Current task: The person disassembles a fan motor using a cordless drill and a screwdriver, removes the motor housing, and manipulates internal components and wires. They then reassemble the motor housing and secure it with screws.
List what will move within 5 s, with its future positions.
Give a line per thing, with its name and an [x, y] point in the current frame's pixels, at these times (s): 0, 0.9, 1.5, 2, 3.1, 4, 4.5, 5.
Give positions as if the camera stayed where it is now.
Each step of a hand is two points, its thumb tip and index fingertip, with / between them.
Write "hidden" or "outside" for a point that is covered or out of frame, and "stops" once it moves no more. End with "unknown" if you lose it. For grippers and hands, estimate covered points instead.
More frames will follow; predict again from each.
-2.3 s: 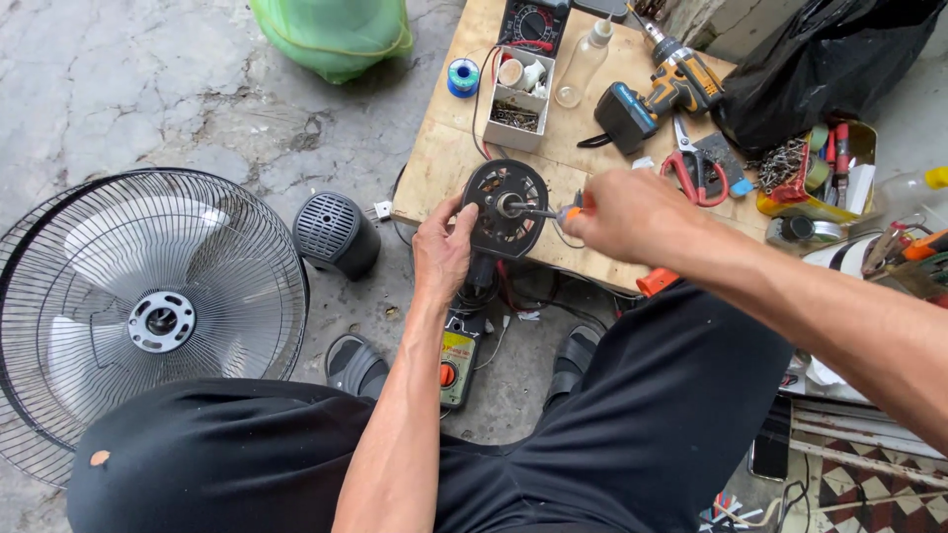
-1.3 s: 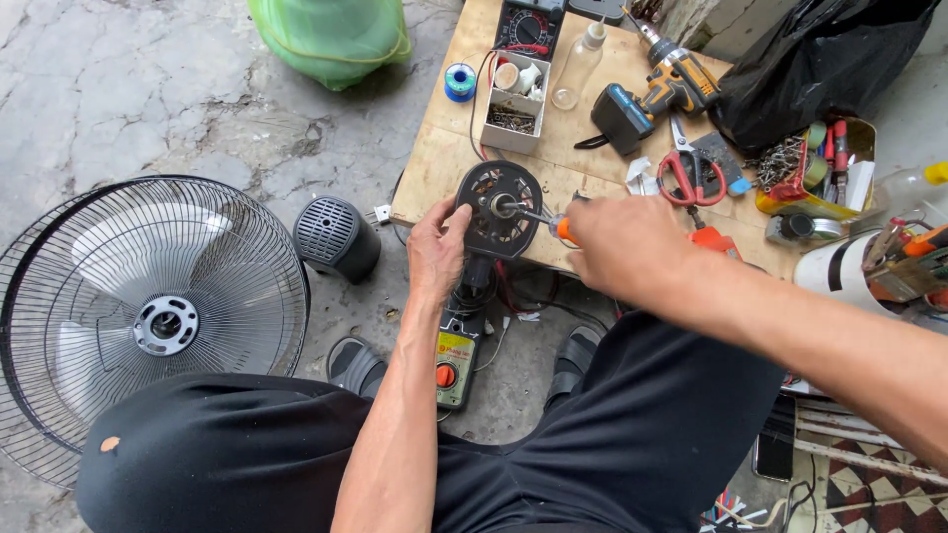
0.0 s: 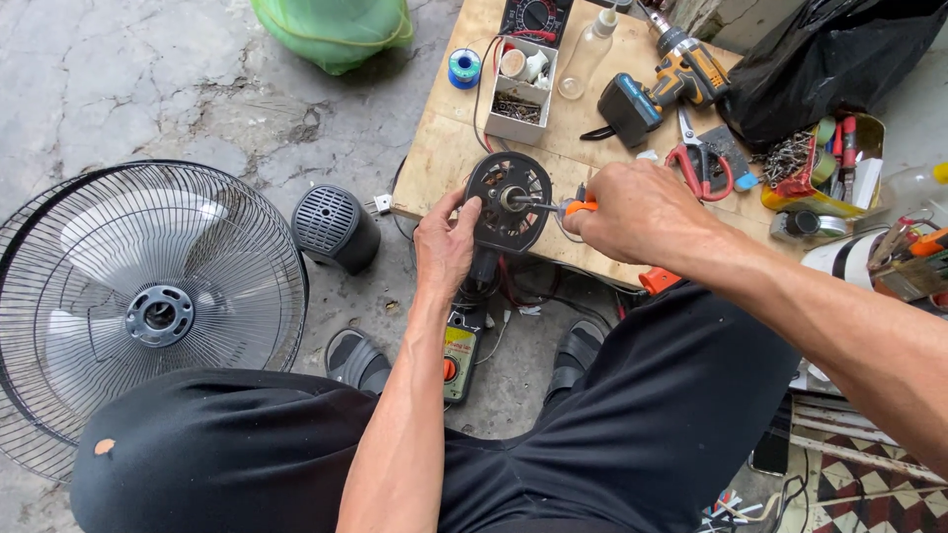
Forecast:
fan motor with dark mounting base: [489, 258] [495, 257] [495, 260] [494, 260] [494, 261] [494, 261] [495, 261] [515, 261]
orange-handled screwdriver: [578, 207] [581, 212] [567, 210] [566, 213] [557, 219] [548, 199] [566, 199] [638, 208]
left hand: [474, 205]/[475, 189] [482, 205]/[480, 190] [485, 204]/[480, 188] [484, 204]/[478, 187] [482, 205]/[477, 187] [482, 203]/[476, 186] [479, 201]/[473, 183] [481, 267]/[470, 263]
right hand: [571, 221]/[592, 223] [581, 222]/[600, 229] [564, 221]/[569, 208] [568, 223]/[570, 209] [573, 238]/[565, 214] [553, 216]/[569, 205] [567, 216]/[577, 207] [637, 222]/[637, 200]

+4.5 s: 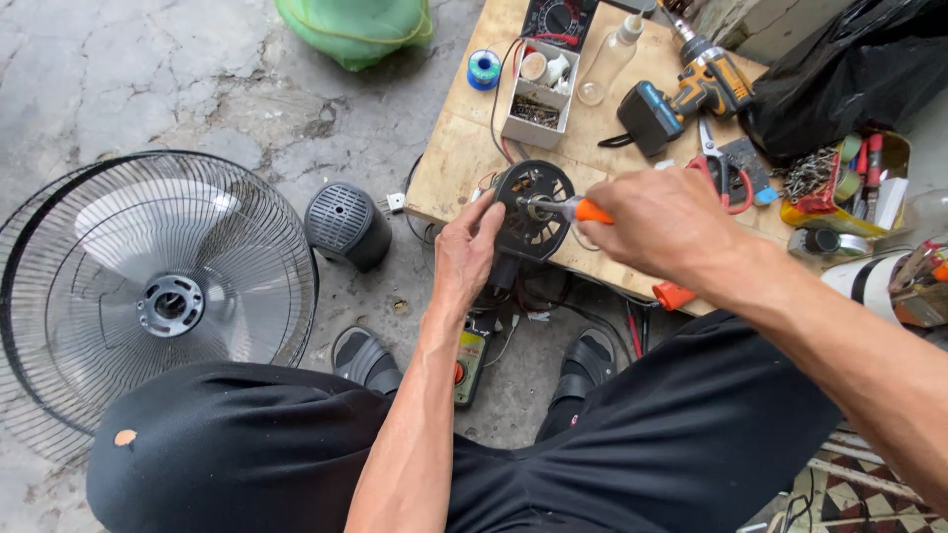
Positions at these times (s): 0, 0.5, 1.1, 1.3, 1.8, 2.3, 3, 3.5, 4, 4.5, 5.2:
fan motor with dark mounting base: [508, 266] [527, 266] [526, 264] [526, 264] [526, 264] [526, 264] [515, 270] [543, 279] [531, 282] [521, 269] [495, 253]
orange-handled screwdriver: [588, 210] [659, 222] [731, 198] [780, 205] [793, 238] [762, 252] stops
left hand: [497, 207]/[492, 188] [495, 273]/[482, 268] [493, 208]/[486, 207] [502, 208]/[489, 209] [510, 207]/[491, 211] [445, 221]/[454, 225] [465, 268]/[452, 273] [449, 244]/[418, 234] [515, 235]/[496, 205] [458, 173]/[463, 144] [430, 169]/[461, 170]
right hand: [589, 229]/[599, 219] [658, 235]/[658, 212] [735, 210]/[737, 196] [776, 212]/[788, 200] [791, 247]/[797, 255] [633, 257]/[629, 268] [519, 264]/[535, 263] [533, 276]/[552, 264] [514, 283]/[537, 265] [530, 264]/[543, 255] [485, 261]/[502, 231]

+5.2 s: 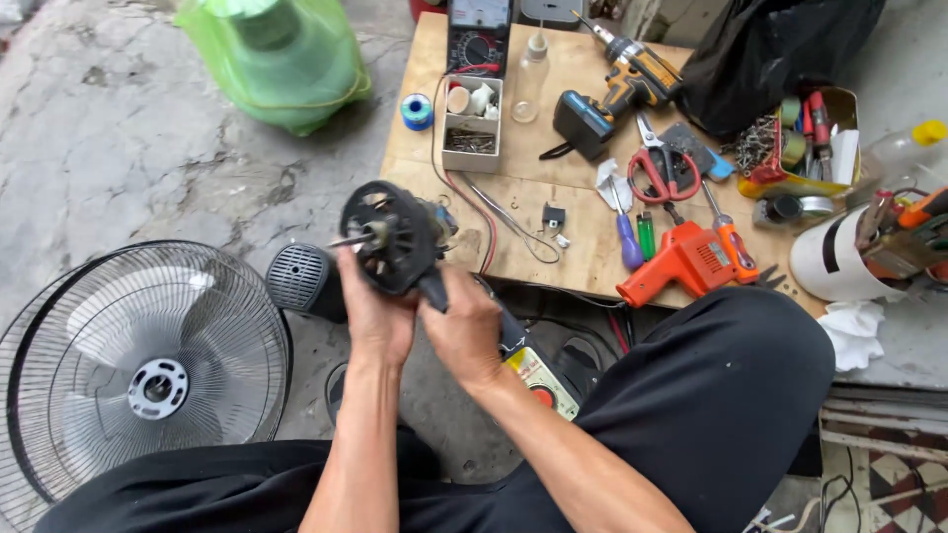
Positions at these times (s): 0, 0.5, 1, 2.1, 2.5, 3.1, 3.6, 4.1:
fan motor with dark mounting base: [437, 289] [416, 272] [400, 261] hidden hidden hidden hidden hidden
white two-compartment parts box: [471, 124] [471, 124] [471, 124] [503, 81] [557, 155] [472, 117] stops
small black capacitor: [554, 216] [554, 216] [554, 216] [554, 216] [554, 216] [554, 216] [554, 216] [589, 214]
right hand: [424, 299]/[432, 268] [385, 272]/[389, 236] [360, 278]/[365, 222] [523, 102]/[518, 125] [580, 174]/[574, 203] [481, 127]/[485, 155] [496, 230]/[496, 207] [575, 215]/[590, 204]

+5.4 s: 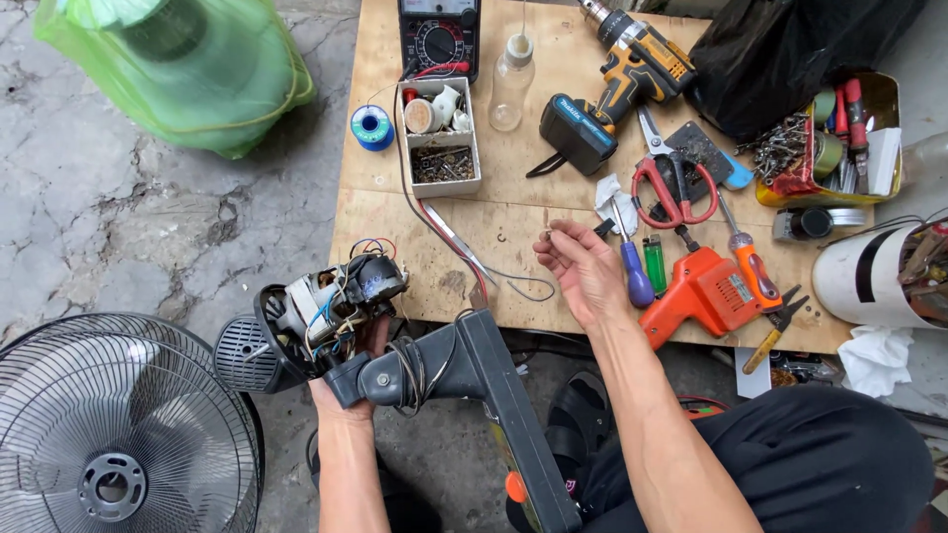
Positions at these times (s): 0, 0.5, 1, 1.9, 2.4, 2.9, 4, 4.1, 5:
fan motor with dark mounting base: hidden hidden hidden [405, 359] [411, 353] [397, 361] [413, 366] [415, 366] [427, 395]
small dark metal fastener: [545, 235] [552, 233] [546, 235] hidden hidden hidden [523, 228] stops
right hand: [554, 237]/[554, 223] [560, 233]/[553, 221] [554, 238]/[549, 224] [540, 245]/[542, 232] [489, 273]/[489, 262] [516, 254]/[521, 242] [520, 243]/[536, 221] [505, 275]/[516, 270] [463, 390]/[449, 384]

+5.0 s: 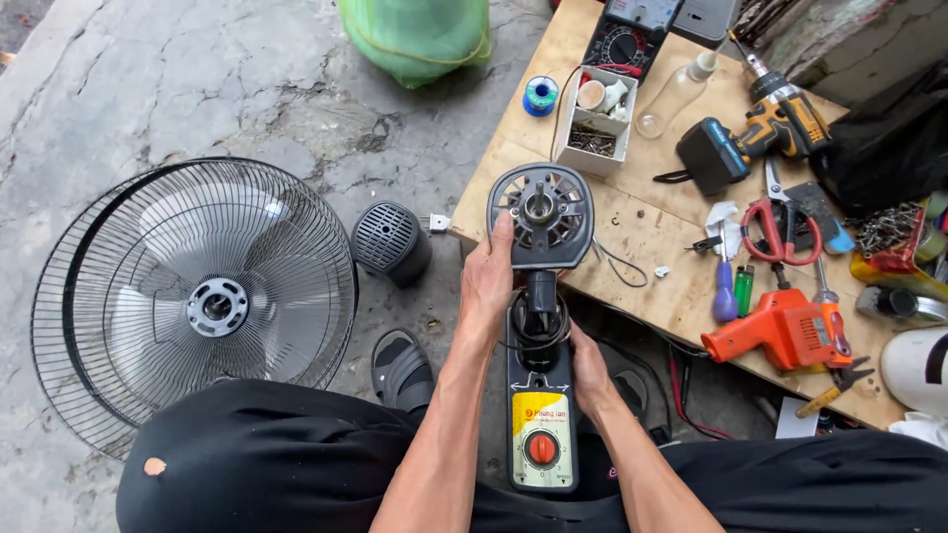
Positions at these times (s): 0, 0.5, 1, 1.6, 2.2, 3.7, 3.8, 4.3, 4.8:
fan motor with dark mounting base: [541, 303] [548, 311] [556, 328] [564, 332] [552, 322] [552, 329] [552, 331] [557, 335] [558, 343]
orange-handled screwdriver: [829, 314] [829, 314] [829, 314] [829, 314] [839, 308] [653, 320] [654, 318] [643, 295] [654, 301]
left hand: [505, 214]/[508, 231] [530, 238]/[531, 237] [541, 261]/[542, 255] [551, 263]/[543, 260] [536, 263]/[534, 255] [538, 268]/[537, 260] [540, 269]/[538, 259] [546, 272]/[546, 260] [555, 278]/[528, 232]
right hand: [560, 320]/[544, 314] [565, 310]/[556, 309] [706, 300]/[705, 278] [927, 295]/[908, 290] [827, 308]/[855, 323] [660, 347]/[666, 315] [665, 336]/[665, 315] [665, 322]/[674, 306] [652, 287]/[680, 279]

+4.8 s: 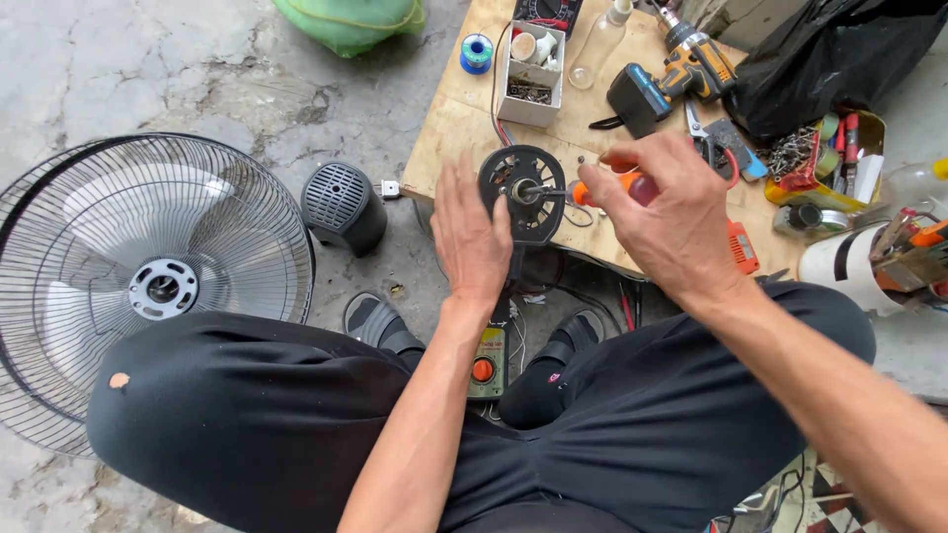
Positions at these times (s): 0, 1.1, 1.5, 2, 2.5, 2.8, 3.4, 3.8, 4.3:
orange-handled screwdriver: [587, 191] [594, 197] [608, 187] hidden hidden hidden [630, 192] [645, 188] [643, 186]
left hand: [500, 198]/[469, 152] [547, 200]/[545, 190] [547, 198]/[544, 187] [544, 199]/[542, 185] [544, 201]/[544, 187] [547, 200]/[545, 187] [546, 202]/[541, 190] [545, 200]/[539, 186] [548, 188]/[534, 182]
right hand: [582, 173]/[605, 163] [603, 217]/[594, 192] [609, 200]/[613, 166] [597, 192]/[594, 183] [611, 194]/[614, 172] [621, 197]/[618, 158] [636, 206]/[618, 170] [673, 213]/[657, 194] [646, 207]/[653, 193]

